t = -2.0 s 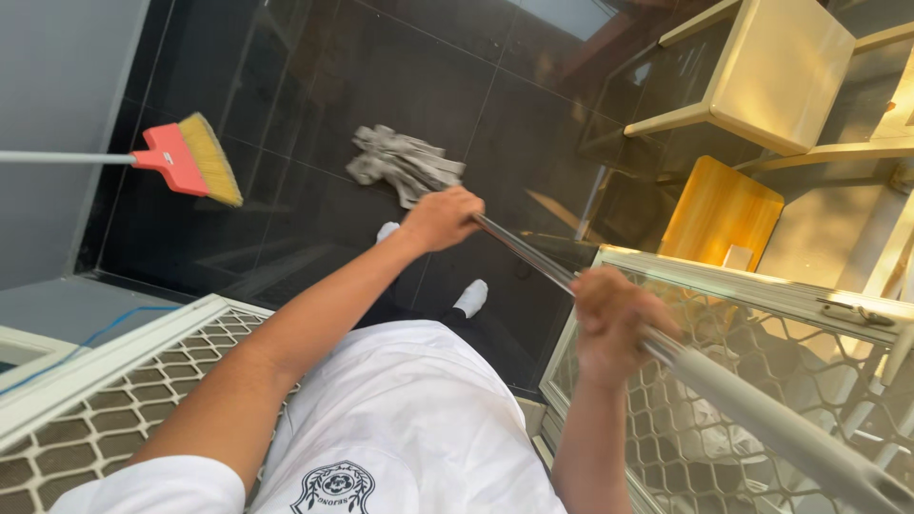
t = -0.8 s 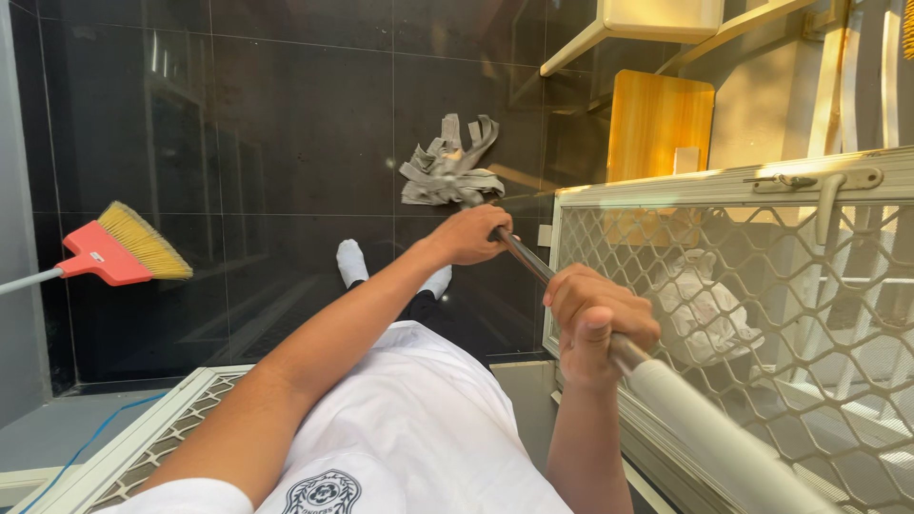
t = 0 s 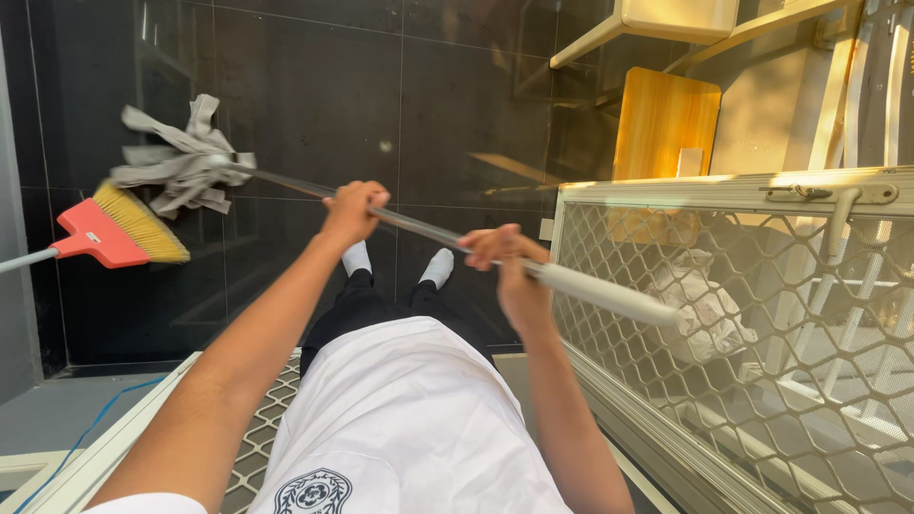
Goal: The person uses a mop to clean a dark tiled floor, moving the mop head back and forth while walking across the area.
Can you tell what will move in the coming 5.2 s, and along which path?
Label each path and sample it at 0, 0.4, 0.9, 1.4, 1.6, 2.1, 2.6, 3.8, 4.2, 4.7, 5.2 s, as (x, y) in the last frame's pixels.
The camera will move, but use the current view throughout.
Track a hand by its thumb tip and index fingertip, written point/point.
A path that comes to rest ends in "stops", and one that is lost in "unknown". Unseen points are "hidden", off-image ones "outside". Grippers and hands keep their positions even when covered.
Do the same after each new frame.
gray strip mop with metal handle: (393, 218) (521, 222) (399, 215) (398, 201) (450, 210) (443, 216) (341, 199) (524, 272) (329, 244) (136, 201) outside
left hand: (383, 206)/(384, 201) (524, 208)/(510, 208) (401, 204)/(383, 206) (404, 188)/(391, 170) (468, 197)/(460, 183) (473, 193)/(442, 204) (344, 192)/(329, 184) (527, 229)/(507, 247) (353, 195)/(350, 219) (197, 156)/(198, 180) (104, 143)/(95, 135)
right hand: (513, 232)/(486, 269) (744, 266)/(649, 297) (541, 228)/(513, 256) (527, 219)/(501, 266) (573, 264)/(540, 309) (465, 269)/(475, 297) (420, 230)/(408, 253) (677, 371)/(628, 357) (426, 293)/(415, 312) (1, 238)/(134, 249) outside

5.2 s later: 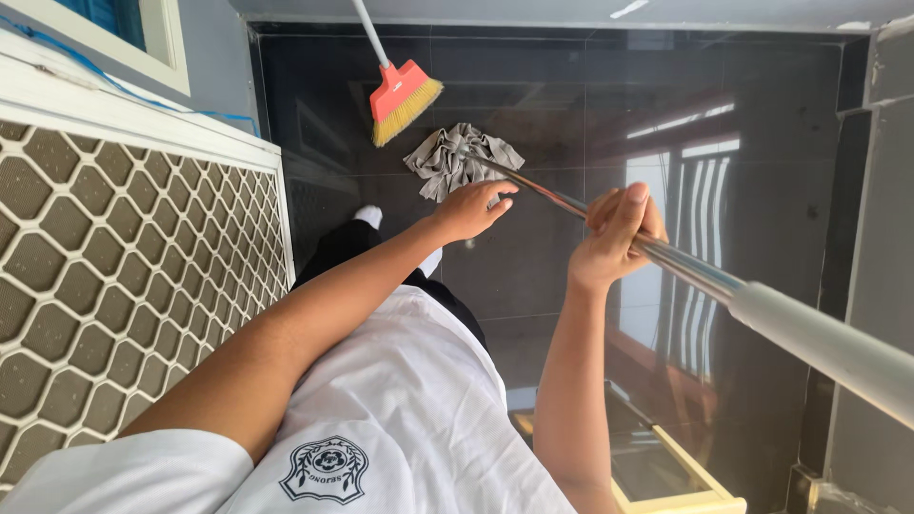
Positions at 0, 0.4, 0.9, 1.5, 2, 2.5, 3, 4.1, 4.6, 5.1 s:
gray strip mop with metal handle: (550, 194) (565, 154) (523, 72) outside outside outside outside (447, 141) (458, 331) outside
red broom with yellow bristles: (380, 54) (380, 54) (371, 22) outside outside outside outside outside stops
left hand: (510, 201)/(514, 188) (393, 53)/(380, 41) outside outside outside outside outside (458, 148)/(449, 139) (454, 294)/(472, 292) outside/(430, 500)
right hand: (649, 190)/(616, 232) (683, 145)/(642, 189) (635, 38)/(597, 94) outside outside outside outside (465, 155)/(441, 176) outside outside

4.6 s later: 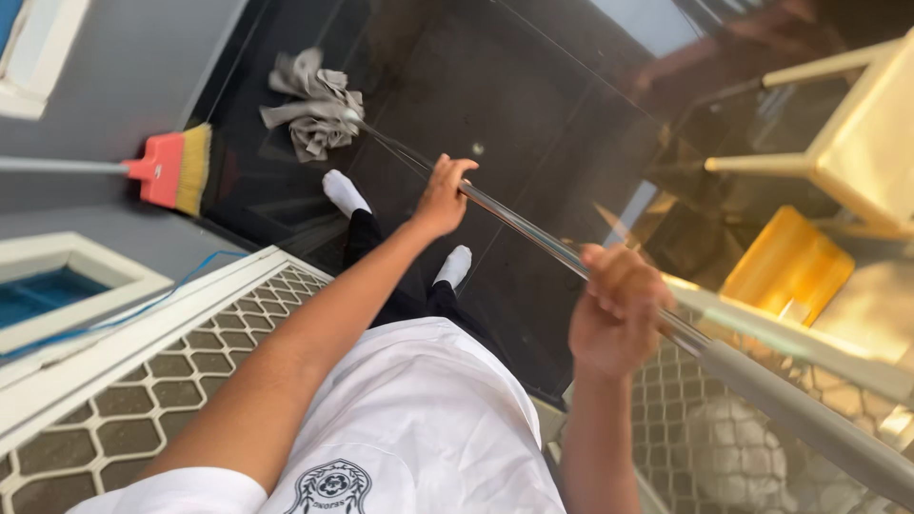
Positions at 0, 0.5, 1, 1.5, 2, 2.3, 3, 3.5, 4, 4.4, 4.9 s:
gray strip mop with metal handle: (486, 203) (657, 363) (588, 303) (429, 198) (579, 323) (574, 334) (443, 249) (690, 385) (688, 412) (640, 398) (643, 410)
left hand: (468, 188)/(477, 169) (644, 344)/(629, 333) (578, 282)/(552, 278) (422, 188)/(410, 158) (564, 316)/(571, 301) (560, 321)/(566, 312) (423, 215)/(410, 212) (645, 329)/(649, 319) (651, 367)/(644, 360) (598, 346)/(580, 344) (594, 356)/(586, 337)
right hand: (656, 301)/(619, 320) (731, 476)/(694, 482) (747, 466)/(696, 467) (527, 230)/(505, 272) (617, 373)/(586, 401) (622, 423)/(583, 435) (530, 311)/(511, 341) outside outside outside (775, 491)/(747, 510)

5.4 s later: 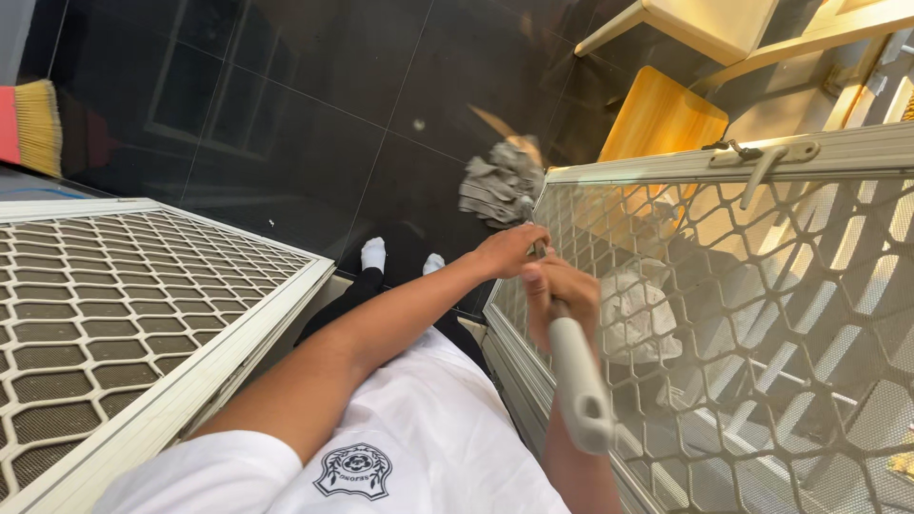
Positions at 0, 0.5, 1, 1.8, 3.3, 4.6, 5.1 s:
gray strip mop with metal handle: (541, 251) (451, 238) (417, 244) (465, 235) (483, 237) (420, 287) (461, 296)
left hand: (543, 257)/(544, 243) (465, 218)/(442, 229) (413, 208)/(396, 228) (461, 211)/(458, 213) (488, 231)/(491, 216) (418, 273)/(416, 264) (453, 296)/(452, 272)
right hand: (532, 266)/(540, 294) (496, 277)/(490, 303) (464, 272)/(453, 301) (549, 260)/(527, 294) (567, 239)/(555, 286) (494, 325)/(484, 352) (540, 300)/(525, 343)

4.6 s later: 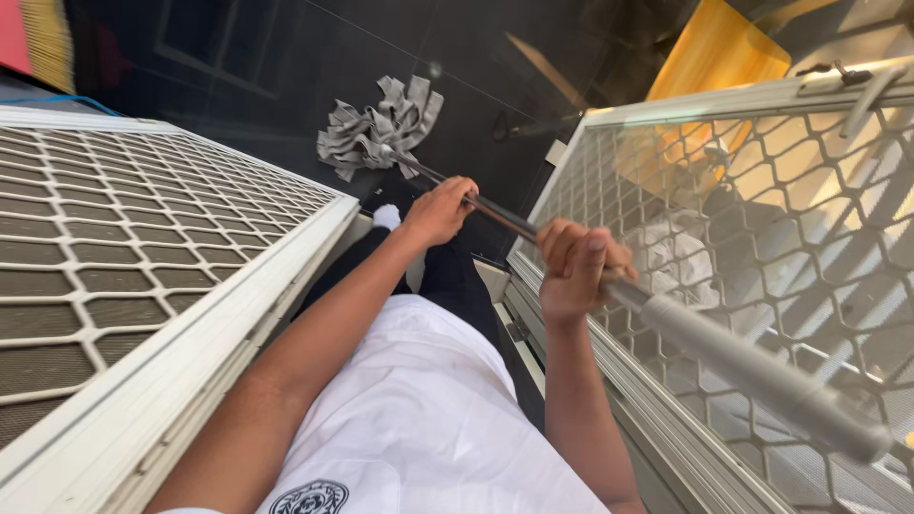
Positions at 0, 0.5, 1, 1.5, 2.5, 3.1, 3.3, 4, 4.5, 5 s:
gray strip mop with metal handle: (490, 211) (536, 222) (526, 237) (516, 249) (507, 276) (507, 287) (507, 298) (493, 322) (491, 312) (490, 305)
left hand: (473, 205)/(472, 195) (516, 228)/(516, 202) (501, 247)/(507, 214) (500, 249)/(499, 224) (488, 267)/(492, 242) (489, 275)/(486, 258) (508, 284)/(499, 272) (510, 315)/(493, 308) (505, 308)/(495, 298) (505, 306)/(493, 293)
right hand: (606, 238)/(579, 272) (648, 219)/(617, 268) (632, 254)/(602, 296) (616, 270)/(583, 313) (591, 321)/(558, 352) (578, 340)/(554, 371) (600, 375)/(565, 403) (474, 365)/(479, 384) (471, 351)/(475, 368) (468, 342)/(474, 358)

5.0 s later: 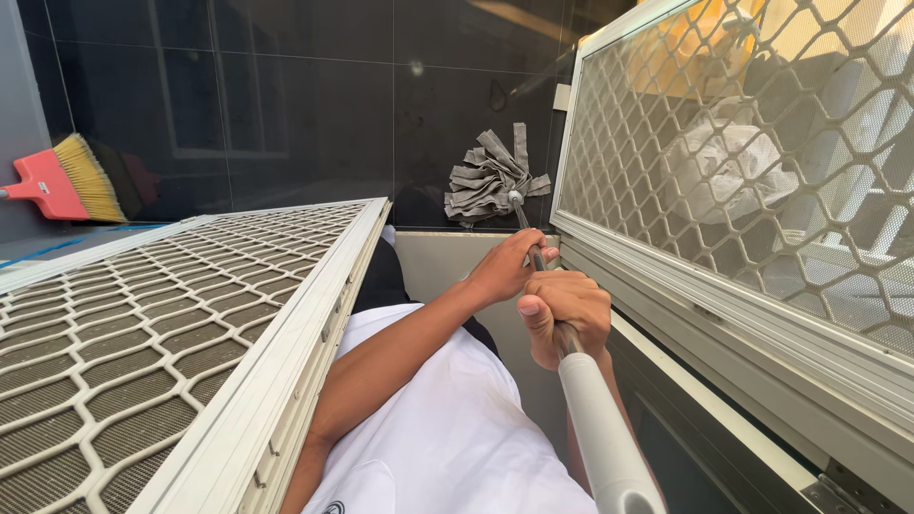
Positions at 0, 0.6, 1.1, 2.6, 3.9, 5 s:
gray strip mop with metal handle: (537, 261) (534, 263) (535, 270) (516, 257) (461, 243) (517, 238)
left hand: (555, 259)/(538, 251) (554, 257)/(535, 256) (554, 264)/(535, 260) (521, 227)/(507, 231) (461, 208)/(451, 212) (521, 188)/(513, 202)
right hand: (522, 300)/(536, 316) (511, 307)/(533, 326) (517, 313)/(535, 333) (604, 341)/(572, 352) (553, 279)/(526, 309) (562, 320)/(547, 324)

